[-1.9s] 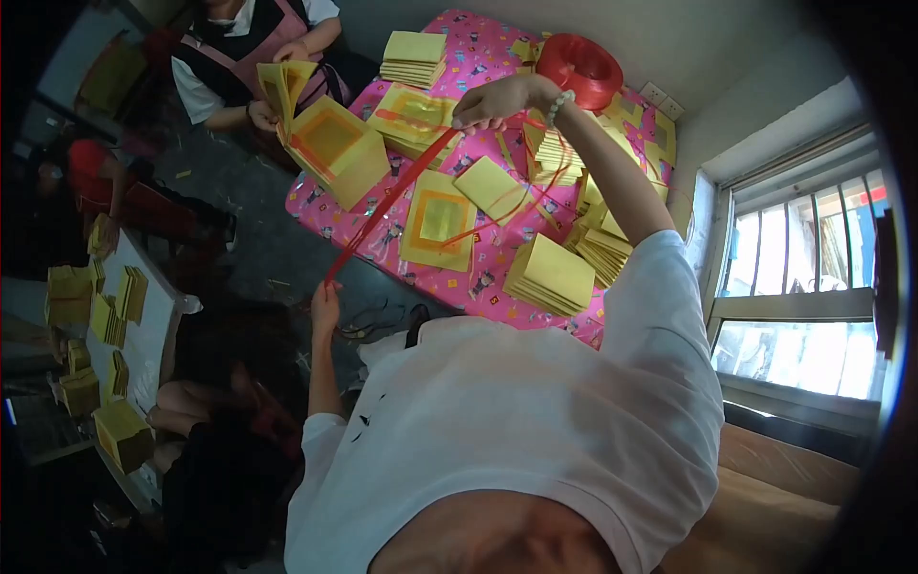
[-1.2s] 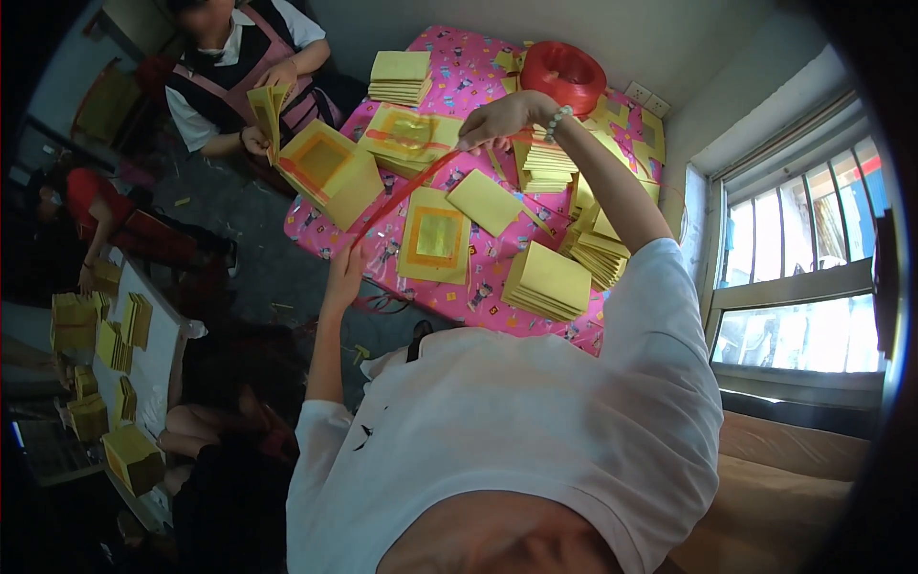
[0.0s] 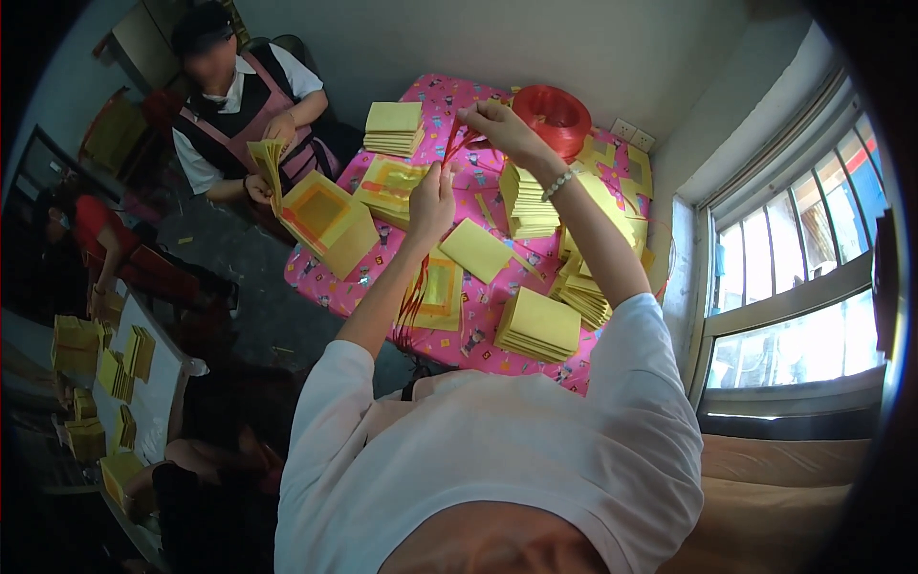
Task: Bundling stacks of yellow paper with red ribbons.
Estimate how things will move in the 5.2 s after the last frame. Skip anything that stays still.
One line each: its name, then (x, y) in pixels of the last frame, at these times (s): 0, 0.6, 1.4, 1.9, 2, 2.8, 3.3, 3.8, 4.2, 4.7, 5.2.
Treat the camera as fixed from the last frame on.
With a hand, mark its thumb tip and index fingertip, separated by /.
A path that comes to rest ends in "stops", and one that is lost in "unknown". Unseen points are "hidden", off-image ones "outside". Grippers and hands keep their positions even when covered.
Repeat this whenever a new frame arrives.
bunch of red ribbon strands: (420, 280) (461, 241) (397, 231) (445, 271) (447, 270) (392, 280) (416, 237) (402, 299) (426, 276) (461, 263) (376, 243)
left hand: (449, 169)/(455, 172) (479, 151)/(499, 159) (239, 291)/(243, 295) (364, 263)/(371, 266) (372, 257)/(386, 267) (373, 264)/(370, 249) (357, 299)/(358, 300) (451, 217)/(436, 188) (444, 187)/(454, 187) (470, 183)/(484, 189) (238, 256)/(243, 265)
right hand: (463, 112)/(461, 123) (497, 77)/(484, 84) (449, 208)/(472, 222) (385, 262)/(405, 261) (388, 256)/(412, 259) (410, 240)/(430, 239) (475, 188)/(493, 197) (435, 204)/(446, 205) (474, 134)/(466, 139) (479, 135)/(467, 134) (410, 235)/(427, 248)

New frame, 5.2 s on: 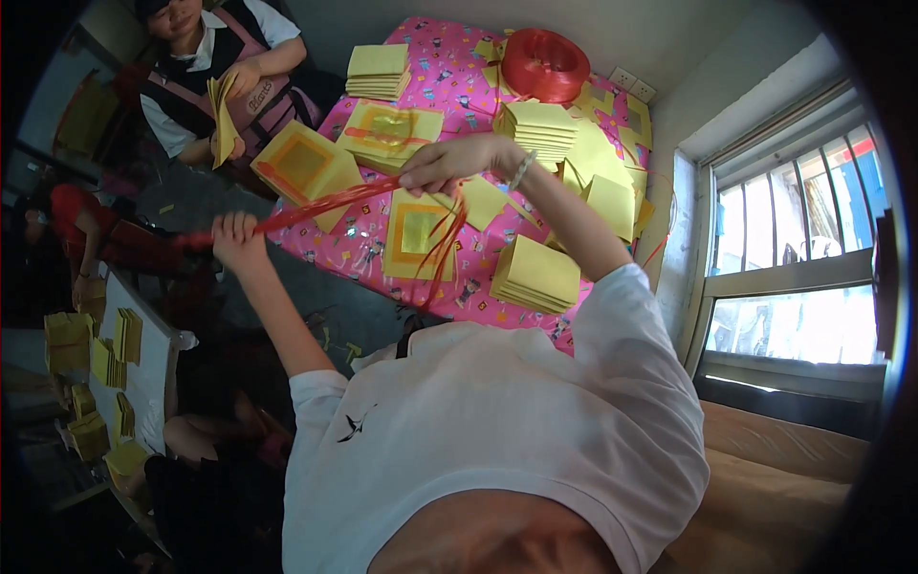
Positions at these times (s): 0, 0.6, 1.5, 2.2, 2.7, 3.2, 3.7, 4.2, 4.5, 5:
bunch of red ribbon strands: (366, 191) (389, 223) (400, 210) (412, 198) (405, 258) (425, 221) (421, 195) (364, 257) (409, 271) (413, 279)
left hand: (217, 217)/(223, 225) (330, 267)/(311, 269) (367, 279)/(344, 247) (353, 270)/(353, 268) (438, 168)/(434, 157) (440, 124)/(451, 116) (362, 106)/(388, 123) (243, 309)/(248, 315) (330, 353)/(333, 349) (396, 287)/(393, 276)
right hand: (405, 182)/(423, 195) (383, 212)/(407, 214) (420, 172)/(442, 175) (469, 148)/(485, 155) (428, 154)/(445, 153) (448, 63)/(434, 65) (414, 108)/(393, 144) (435, 211)/(467, 222) (427, 243)/(452, 247) (397, 280)/(420, 284)

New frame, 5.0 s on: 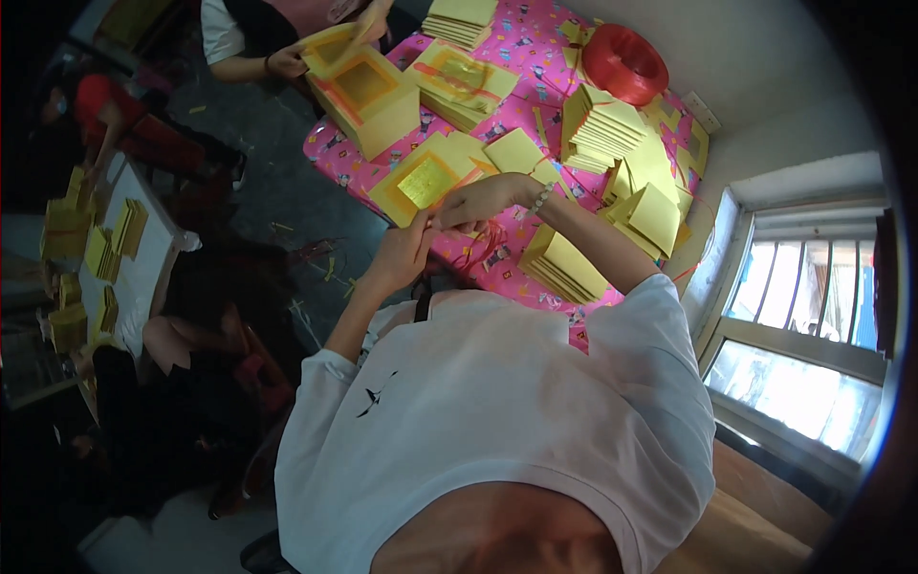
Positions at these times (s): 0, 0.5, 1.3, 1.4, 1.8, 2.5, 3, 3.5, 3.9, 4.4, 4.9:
bunch of red ribbon strands: (452, 230) (445, 201) (442, 208) (450, 203) (452, 189) (482, 199) (499, 175) (472, 205) (486, 202) (492, 174) (409, 203)
left hand: (431, 233)/(430, 221) (373, 269)/(371, 260) (376, 256)/(374, 240) (406, 243)/(398, 214) (421, 213)/(423, 197) (486, 194)/(485, 166) (503, 184)/(500, 166) (515, 131)/(515, 136) (527, 110)/(533, 109) (478, 84)/(495, 92) (253, 249)/(251, 257)
right hand: (437, 226)/(459, 236) (465, 191)/(487, 202) (479, 184)/(496, 195) (471, 187)/(486, 194) (485, 181)/(501, 191) (490, 185)/(498, 191) (522, 168)/(532, 174) (560, 123)/(558, 129) (543, 95)/(527, 94) (506, 85)/(478, 80) (484, 183)/(503, 200)

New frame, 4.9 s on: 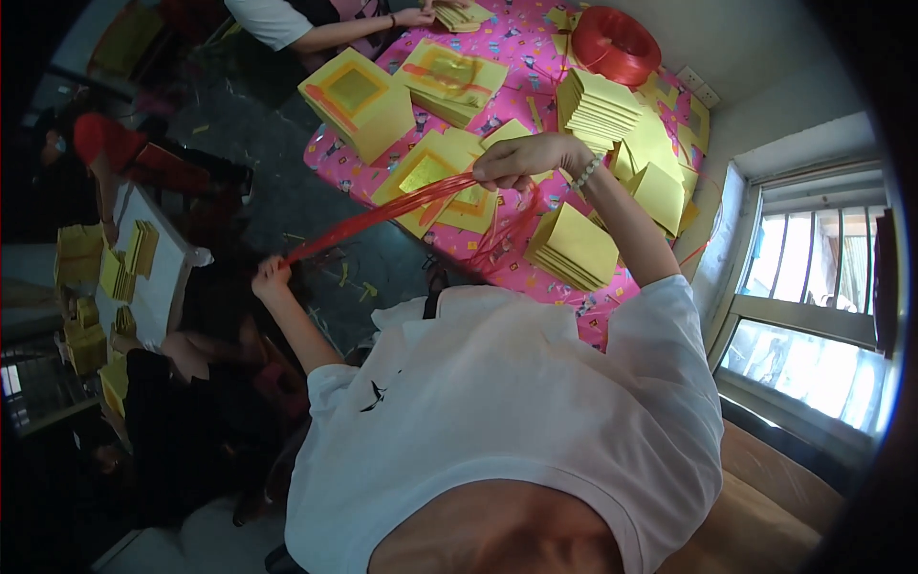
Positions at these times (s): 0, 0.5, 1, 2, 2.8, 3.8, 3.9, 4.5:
bunch of red ribbon strands: (409, 202) (480, 222) (437, 207) (438, 179) (416, 118) (516, 215) (509, 216) (512, 193)
left hand: (263, 257)/(261, 264) (397, 199)/(412, 202) (333, 263)/(335, 273) (381, 252)/(378, 246) (400, 136)/(400, 139) (503, 227)/(514, 198) (518, 221)/(532, 182) (535, 180)/(546, 186)
right hand: (476, 175)/(497, 191) (421, 214)/(442, 218) (480, 181)/(489, 190) (477, 155)/(494, 160) (439, 110)/(455, 111) (538, 207)/(547, 206) (533, 208)/(541, 207) (591, 154)/(587, 126)

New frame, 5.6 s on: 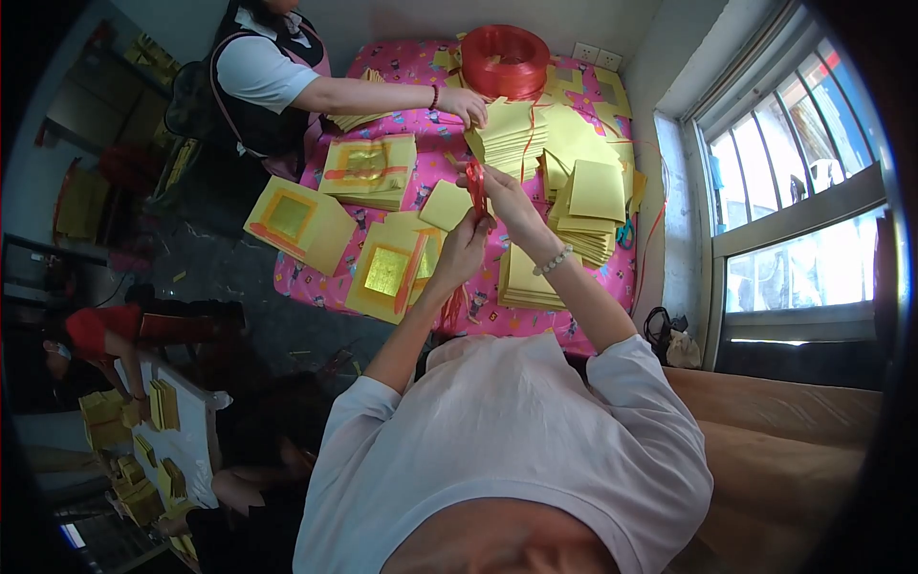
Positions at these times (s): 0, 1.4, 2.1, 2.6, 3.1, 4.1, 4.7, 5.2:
bunch of red ribbon strands: (466, 251) (401, 317) (401, 321) (408, 309) (401, 309) (410, 288) (435, 269) (426, 266)
left hand: (483, 221)/(488, 221) (383, 300)/(393, 302) (353, 345)/(356, 347) (379, 313)/(382, 323) (358, 312)/(363, 307) (422, 291)/(418, 269) (413, 310)/(404, 291) (445, 223)/(447, 220)
right hand: (477, 168)/(460, 169) (406, 322)/(421, 320) (414, 312)/(425, 311) (421, 305)/(436, 304) (411, 305)/(423, 301) (418, 290)/(428, 287) (467, 237)/(482, 234) (460, 187)/(474, 197)

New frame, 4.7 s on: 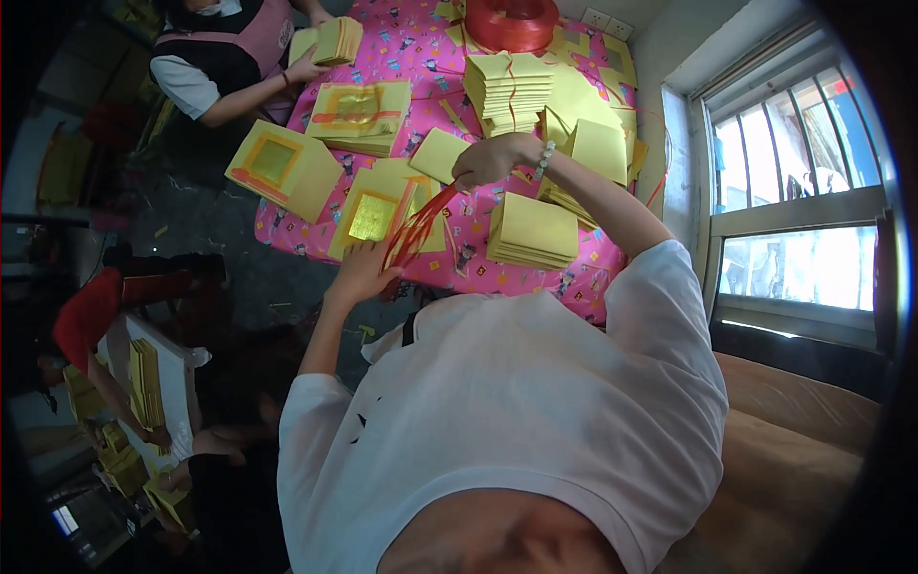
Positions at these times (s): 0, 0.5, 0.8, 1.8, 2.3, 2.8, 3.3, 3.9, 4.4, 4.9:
bunch of red ribbon strands: (423, 218) (414, 214) (423, 196) (359, 194) (374, 278) (417, 263) (389, 252) (390, 236) (410, 223) (407, 225)
left hand: (398, 261)/(388, 241) (437, 170)/(439, 167) (429, 140)/(439, 142) (259, 138)/(287, 145) (271, 347)/(273, 349) (364, 255)/(382, 273) (300, 338)/(304, 346) (346, 260)/(349, 277) (414, 234)/(406, 216) (366, 271)/(363, 267)
right hand: (459, 186)/(474, 184) (456, 132)/(469, 144) (474, 85)/(466, 97) (393, 162)/(379, 206) (406, 244)/(431, 252) (373, 274)/(395, 275) (410, 229)/(431, 230) (417, 218)/(436, 219) (412, 223)/(429, 223) (463, 194)/(476, 198)

